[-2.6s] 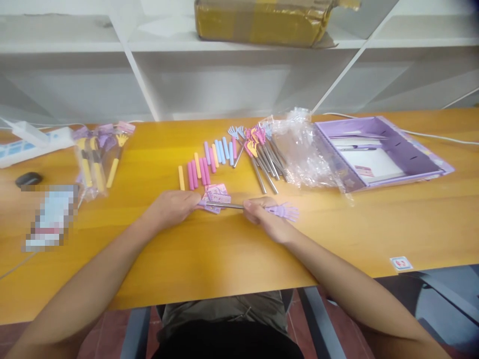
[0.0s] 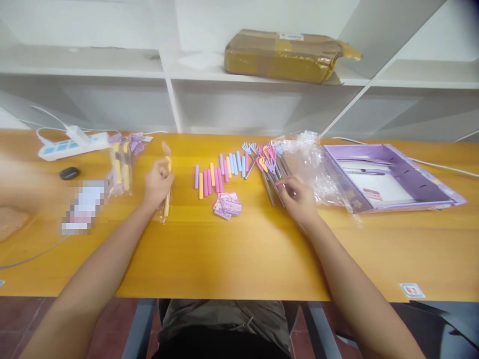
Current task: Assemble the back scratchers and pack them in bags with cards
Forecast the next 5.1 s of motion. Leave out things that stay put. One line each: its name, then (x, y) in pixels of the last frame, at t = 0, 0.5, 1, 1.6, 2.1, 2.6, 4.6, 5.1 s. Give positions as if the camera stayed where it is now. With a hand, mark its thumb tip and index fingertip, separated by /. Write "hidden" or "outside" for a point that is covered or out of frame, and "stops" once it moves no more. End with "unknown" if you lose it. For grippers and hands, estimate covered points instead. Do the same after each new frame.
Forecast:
yellow claw back scratcher with metal shaft: (168, 177) (222, 221) (212, 236) (208, 237) (195, 239) (199, 236) (250, 204) (248, 200)
yellow handle grip: (166, 204) (196, 248) (186, 269) (176, 263) (162, 249) (165, 251) (225, 218) (224, 218)
clear plastic bag: (166, 186) (214, 230) (206, 246) (205, 240) (197, 237) (204, 233) (336, 167) (326, 169)
pink and purple label card: (166, 149) (249, 191) (237, 205) (238, 211) (253, 201) (230, 203) stops
left hand: (173, 177)/(171, 166) (215, 229)/(214, 221) (232, 233)/(234, 219) (230, 234)/(235, 222) (207, 250)/(211, 254) (213, 246)/(214, 247) (224, 226)/(212, 232) (224, 228)/(232, 227)
right hand: (279, 186)/(274, 187) (248, 200)/(252, 184) (237, 213)/(238, 191) (247, 209)/(244, 210) (255, 197)/(254, 203) unknown

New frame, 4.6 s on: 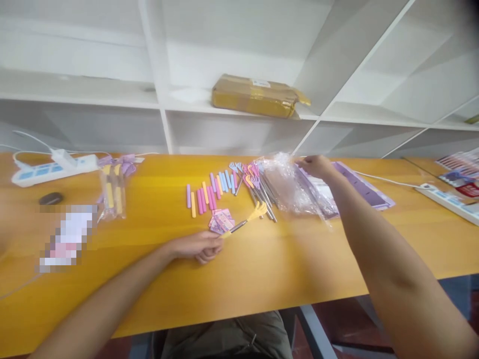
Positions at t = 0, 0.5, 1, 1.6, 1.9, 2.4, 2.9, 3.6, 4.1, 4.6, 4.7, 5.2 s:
yellow claw back scratcher with metal shaft: (246, 220) (244, 216) (265, 247) (253, 246) (254, 244) (255, 241) (310, 203) (266, 191) (267, 195) stops
yellow handle grip: (225, 235) (223, 236) (229, 239) (225, 242) (224, 237) (223, 233) (183, 191) (187, 196) stops
clear plastic bag: (109, 187) (109, 187) (109, 187) (109, 187) (109, 187) (109, 187) (109, 187) (109, 187) hidden hidden hidden (101, 180)
left hand: (225, 244)/(213, 251) (225, 246)/(231, 244) (226, 241)/(230, 235) (225, 243)/(215, 244) (223, 243)/(213, 241) (221, 237)/(214, 236) (178, 194)/(177, 190) (184, 203)/(187, 195) (139, 184)/(126, 173) (128, 177)/(117, 176) (127, 179)/(106, 174) (118, 178)/(98, 177)
right hand: (296, 161)/(305, 169) (250, 211)/(244, 203) (234, 237)/(246, 250) (230, 235)/(240, 254) (231, 235)/(242, 253) (238, 233)/(251, 249) (311, 194)/(309, 203) (270, 197)/(267, 196) (275, 200)/(270, 200) (271, 201)/(267, 202) stops

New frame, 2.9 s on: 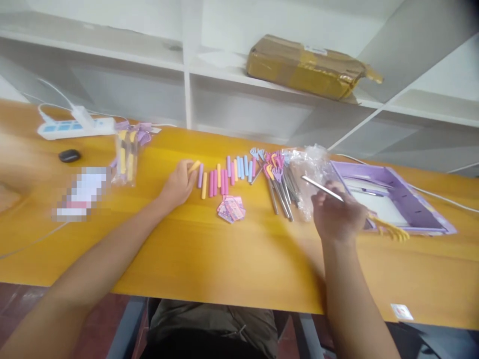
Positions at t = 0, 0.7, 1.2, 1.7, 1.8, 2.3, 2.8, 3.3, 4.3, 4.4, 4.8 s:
yellow claw back scratcher with metal shaft: (352, 205) (289, 182) (290, 187) stops
yellow claw back scratcher with metal shaft: (123, 142) (123, 142) hidden hidden hidden (114, 135) (165, 182) (230, 242) (223, 246) (224, 257) (226, 243)
yellow handle grip: (123, 162) (123, 162) hidden hidden hidden hidden hidden (201, 280) (183, 266) (181, 265) (186, 263)
clear plastic bag: (123, 153) (123, 153) hidden hidden hidden (114, 141) (158, 192) (216, 258) (203, 256) (213, 259) (214, 248)
pink and purple label card: hidden hidden hidden hidden hidden hidden hidden (251, 208) (269, 200) (265, 196) (236, 206)
left hand: (189, 169)/(189, 164) (194, 179)/(198, 171) (150, 151)/(138, 136) (139, 141)/(130, 139) (139, 144)/(119, 134) (130, 141)/(111, 137) unknown
right hand: (350, 195)/(344, 205) (291, 190)/(287, 188) (296, 195)/(290, 193) (293, 195)/(287, 195) (292, 195)/(285, 196) (291, 195)/(285, 194) (290, 196)/(290, 184) (249, 215)/(253, 199) (277, 197)/(275, 205) (271, 195)/(270, 203) (262, 219)/(259, 219)

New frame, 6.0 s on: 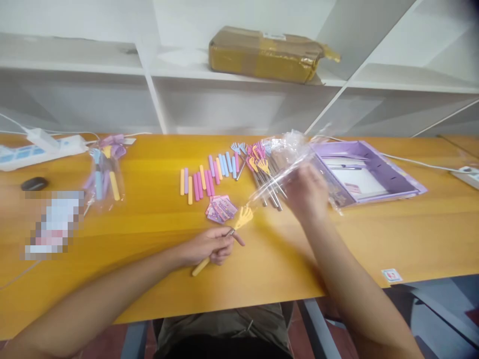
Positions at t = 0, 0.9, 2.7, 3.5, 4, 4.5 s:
yellow claw back scratcher with metal shaft: (235, 227) (240, 226) (303, 187) (278, 181) stops
yellow handle grip: (202, 265) (223, 245) (161, 171) (177, 175) stops
clear plastic bag: (288, 172) (304, 168) (304, 168) hidden hidden hidden
yellow claw back scratcher with metal shaft: (109, 161) (109, 161) (109, 161) (109, 161) (108, 157) (145, 155)
clear plastic bag: (112, 173) (112, 173) (112, 173) (112, 173) (110, 164) (143, 165)
left hand: (235, 239)/(239, 245) (232, 254)/(233, 246) (165, 180)/(154, 163) (141, 174)/(135, 168) (126, 175)/(108, 167) (143, 175)/(133, 162)
right hand: (306, 161)/(301, 171) (227, 235)/(229, 247) (288, 180)/(281, 191) (265, 186)/(258, 184) (266, 186)/(261, 185) (266, 186)/(261, 187)

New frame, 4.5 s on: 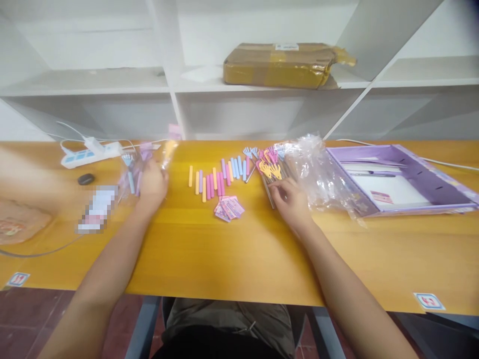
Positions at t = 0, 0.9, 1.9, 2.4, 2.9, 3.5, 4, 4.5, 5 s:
yellow claw back scratcher with metal shaft: (166, 158) (223, 234) (225, 235) (225, 236) (225, 237) (224, 236) (220, 246) (221, 235) (251, 221)
yellow handle grip: hidden (195, 271) (190, 266) (189, 265) (188, 265) (188, 265) (180, 262) (181, 258) (221, 242)
clear plastic bag: (163, 166) (210, 247) (207, 246) (207, 247) (207, 247) (205, 247) (208, 250) (210, 242) (242, 227)
pink and purple label card: (175, 132) (242, 204) (244, 210) (245, 212) (245, 215) (247, 213) (257, 204) (232, 207) (232, 207)
left hand: (163, 174)/(156, 163) (239, 231)/(237, 228) (241, 236)/(246, 223) (241, 238)/(247, 228) (241, 238)/(246, 231) (240, 239)/(246, 229) (238, 252)/(250, 254) (232, 239)/(231, 247) (235, 244)/(241, 248)
right hand: (272, 188)/(268, 189) (247, 206)/(250, 197) (246, 209)/(259, 198) (246, 209)/(252, 201) (253, 205)/(246, 202) (249, 205)/(249, 212) (255, 193)/(257, 202) (245, 216)/(246, 217) (281, 187)/(279, 200)

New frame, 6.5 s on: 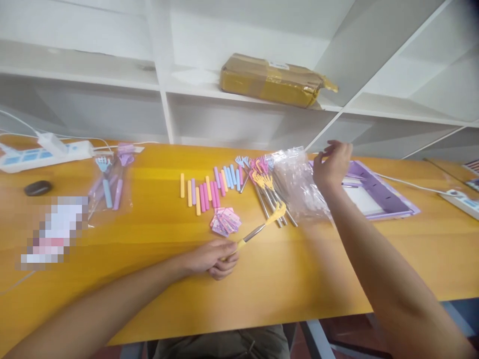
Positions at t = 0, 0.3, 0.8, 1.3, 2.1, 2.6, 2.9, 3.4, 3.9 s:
yellow claw back scratcher with metal shaft: (266, 223) (266, 227) (276, 256) (272, 261) (268, 262) (269, 251) (282, 251) (335, 196) (300, 192)
yellow handle grip: (239, 245) (235, 243) (238, 246) (233, 250) (226, 241) (212, 224) (179, 191) (172, 177) (188, 185)
left hand: (240, 243)/(226, 261) (238, 251)/(235, 260) (237, 249)/(234, 248) (235, 251)/(220, 250) (230, 243)/(213, 237) (214, 221)/(202, 224) (184, 193)/(174, 198) (172, 186)/(170, 173) (185, 191)/(186, 186)
right hand: (316, 159)/(320, 153) (247, 242)/(260, 233) (240, 248)/(258, 257) (240, 247)/(240, 266) (247, 245)/(256, 265) (257, 236)/(264, 260) (283, 238)/(282, 261) (328, 185)/(326, 194) (295, 192)/(300, 194)

